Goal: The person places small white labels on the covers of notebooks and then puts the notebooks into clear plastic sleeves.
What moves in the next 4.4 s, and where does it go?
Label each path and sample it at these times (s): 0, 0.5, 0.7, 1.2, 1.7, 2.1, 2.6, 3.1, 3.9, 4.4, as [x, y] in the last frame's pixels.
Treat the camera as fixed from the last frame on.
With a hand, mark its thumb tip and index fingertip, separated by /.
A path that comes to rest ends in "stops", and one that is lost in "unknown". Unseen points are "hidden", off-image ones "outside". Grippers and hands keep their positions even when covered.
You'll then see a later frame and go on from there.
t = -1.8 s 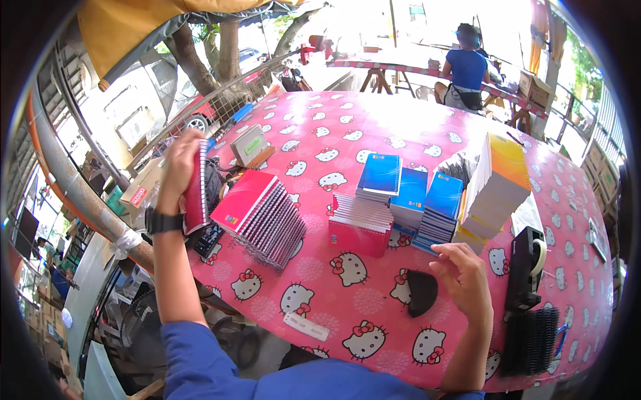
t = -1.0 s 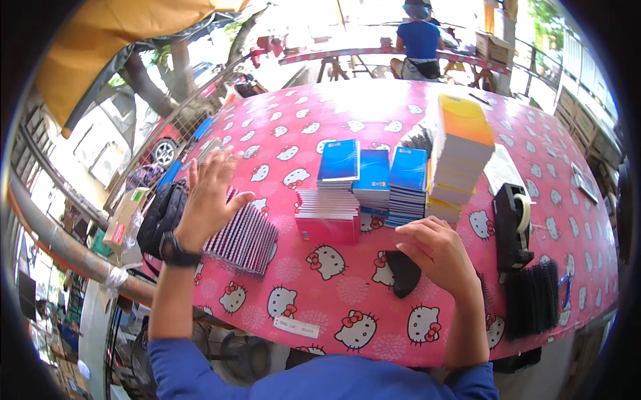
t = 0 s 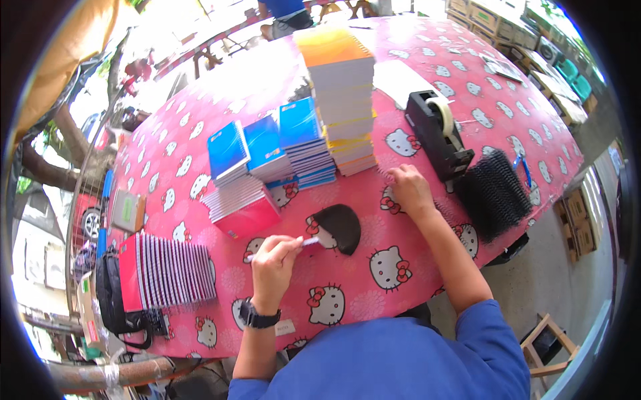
red spiral notebook: [284, 250] [284, 253] [282, 254] [285, 256] [285, 263] [288, 259] [285, 263] [282, 265] [299, 260] [284, 255]
black curved pad: [340, 227] [340, 227] [340, 227] [340, 227] [327, 232] [325, 230] [308, 254] [297, 257] [302, 241] [330, 220]
left hand: [300, 248]/[300, 241] [295, 253]/[299, 243] [294, 254]/[299, 244] [316, 259]/[303, 234] [319, 269]/[310, 250] [319, 264]/[311, 253] [298, 266]/[291, 254] [285, 259]/[244, 240] [294, 263]/[270, 254] [256, 246]/[252, 237]
right hand: [393, 180]/[391, 170] [334, 238]/[323, 230] [334, 238]/[323, 232] [329, 246]/[308, 224] [344, 258]/[309, 234] [333, 251]/[313, 220] [315, 251]/[306, 255] [306, 250]/[298, 249] [305, 250]/[301, 236] [266, 246]/[263, 232]

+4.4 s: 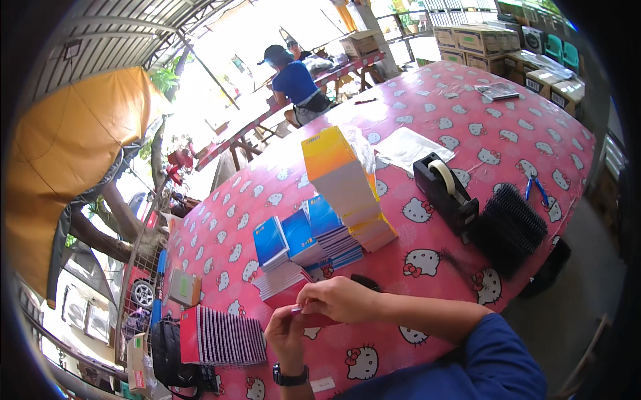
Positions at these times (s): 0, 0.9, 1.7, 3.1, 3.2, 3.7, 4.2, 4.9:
red spiral notebook: [317, 319] [305, 324] [301, 325] [324, 340] [321, 336] [174, 338] [190, 335] [188, 336]
black curved pad: [365, 284] [365, 284] [365, 284] [365, 284] [365, 284] [365, 284] [365, 284] [360, 304]
left hand: [299, 315]/[295, 307] [283, 316]/[282, 312] [287, 319]/[284, 316] [306, 323]/[299, 320] [306, 323]/[300, 320] [163, 366]/[158, 360] [181, 349]/[179, 346] [220, 327]/[209, 320]
right hand: [305, 314]/[303, 303] [296, 314]/[291, 303] [294, 317]/[292, 310] [305, 323]/[305, 317] [305, 323]/[304, 317] [308, 304]/[299, 274] [321, 291]/[315, 274] [362, 295]/[353, 280]

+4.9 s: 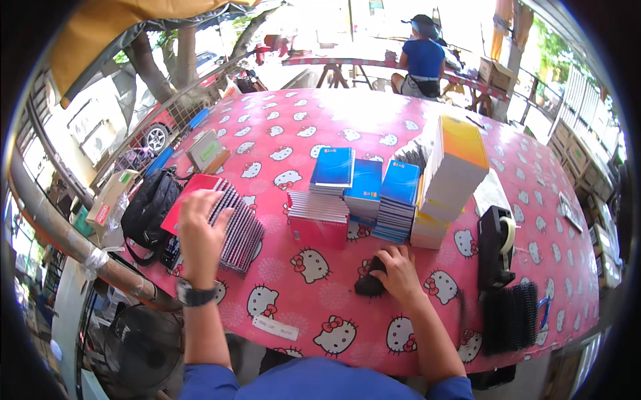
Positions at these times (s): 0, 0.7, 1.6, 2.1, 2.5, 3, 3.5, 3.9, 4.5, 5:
red spiral notebook: [317, 233] [324, 231] [316, 269] [314, 269] [318, 269] [316, 271] [318, 271] [317, 271] [324, 266] [322, 267]
black curved pad: [372, 281] [383, 265] stops
left hand: [233, 213]/[227, 200] [325, 235]/[329, 228] [318, 274]/[326, 267] [320, 277]/[326, 275] [326, 276]/[329, 268] [327, 278]/[333, 270] [325, 274]/[336, 266] [329, 275]/[337, 271] [335, 271]/[341, 266] [336, 272]/[341, 267]
right hand: [374, 273]/[378, 255] [448, 305]/[456, 297] [345, 270]/[342, 257] [335, 281]/[331, 273] [337, 277]/[334, 270] [339, 274]/[337, 270] [340, 277]/[342, 270] [350, 277]/[351, 272] [362, 275]/[357, 263] [358, 275]/[356, 264]

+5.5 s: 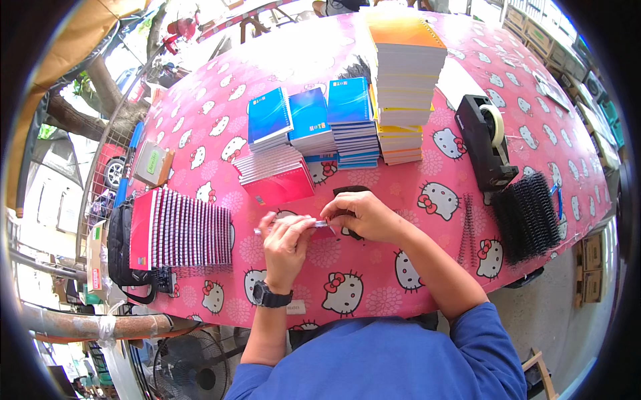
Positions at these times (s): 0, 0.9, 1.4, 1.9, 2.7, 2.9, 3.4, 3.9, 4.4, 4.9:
red spiral notebook: [295, 229] [292, 239] [294, 241] [296, 244] [299, 255] [298, 253] [298, 258] [304, 248] [305, 252] [317, 250]
black curved pad: [352, 208] [352, 208] [352, 208] [352, 208] [352, 208] [357, 209] [349, 215] [345, 239] [342, 237] [337, 235]
left hand: [312, 229]/[308, 218] [298, 236]/[263, 226] [292, 242]/[272, 237] [314, 238]/[309, 227] [323, 259]/[323, 247] [325, 257]/[324, 246] [329, 263]/[321, 253] [318, 252]/[314, 249] [318, 250]/[287, 225] [319, 254]/[293, 239]
right hand: [335, 222]/[328, 216] [334, 232]/[326, 226] [332, 238]/[323, 231] [328, 235]/[322, 228] [328, 245]/[334, 233] [351, 229]/[344, 193] [348, 239]/[341, 203] [348, 244]/[339, 232] [342, 248]/[336, 234] [343, 245]/[340, 228]

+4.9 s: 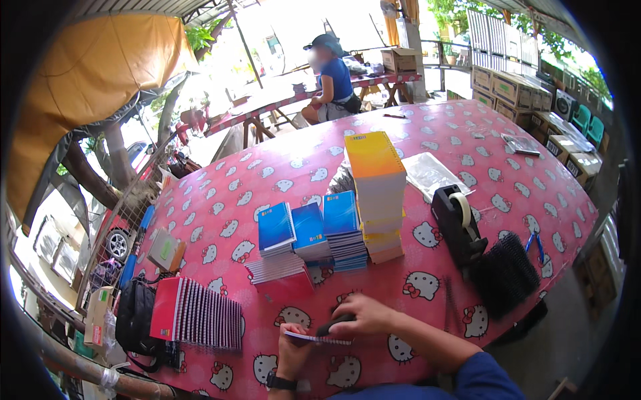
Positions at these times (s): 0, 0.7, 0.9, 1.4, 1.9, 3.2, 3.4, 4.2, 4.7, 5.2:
red spiral notebook: [317, 339] [324, 337] [325, 339] [331, 326] [340, 322] [297, 331] [299, 333] [300, 336] [275, 340] [131, 321]
black curved pad: [335, 324] [331, 323] [324, 332] [343, 292] stops
left hand: [320, 342]/[296, 331] [325, 341]/[303, 330] [326, 341]/[304, 330] [327, 324]/[315, 315] [324, 315]/[322, 307] [283, 328]/[277, 324] [285, 331]/[280, 330] [288, 331]/[279, 330] [231, 333]/[230, 326] [87, 303]/[91, 299]
right hand: [340, 332]/[337, 319] [330, 334]/[330, 326] [329, 340]/[324, 329] [332, 325]/[330, 298] [340, 319]/[335, 310] [283, 335]/[286, 319] [284, 342]/[287, 324] [286, 336]/[289, 325] [308, 306]/[305, 270] [325, 298]/[325, 279]

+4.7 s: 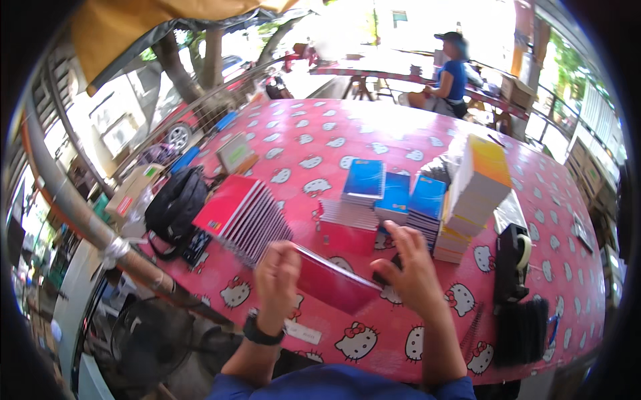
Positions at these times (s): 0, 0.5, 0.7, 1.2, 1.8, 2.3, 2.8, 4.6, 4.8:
red spiral notebook: [330, 280] [176, 203] [203, 205] [227, 208] [224, 201] stops
red spiral notebook: [348, 239] [348, 239] [348, 239] [348, 239] [349, 239] [347, 230] [346, 288] [364, 294] [357, 297]
left hand: [287, 255]/[288, 248] [137, 167]/[144, 166] [225, 157]/[226, 162] [262, 205]/[259, 186] [352, 242]/[359, 229] [346, 229]/[348, 223] [350, 288]/[354, 285] [387, 318]/[391, 308] [379, 317]/[382, 309]
right hand: [374, 262]/[388, 228] [390, 263]/[396, 246] [386, 267]/[391, 249] [374, 278]/[375, 262] [392, 298]/[393, 280] [470, 307]/[482, 300] [480, 299]/[485, 295] [388, 293]/[399, 256] [379, 293]/[387, 261]

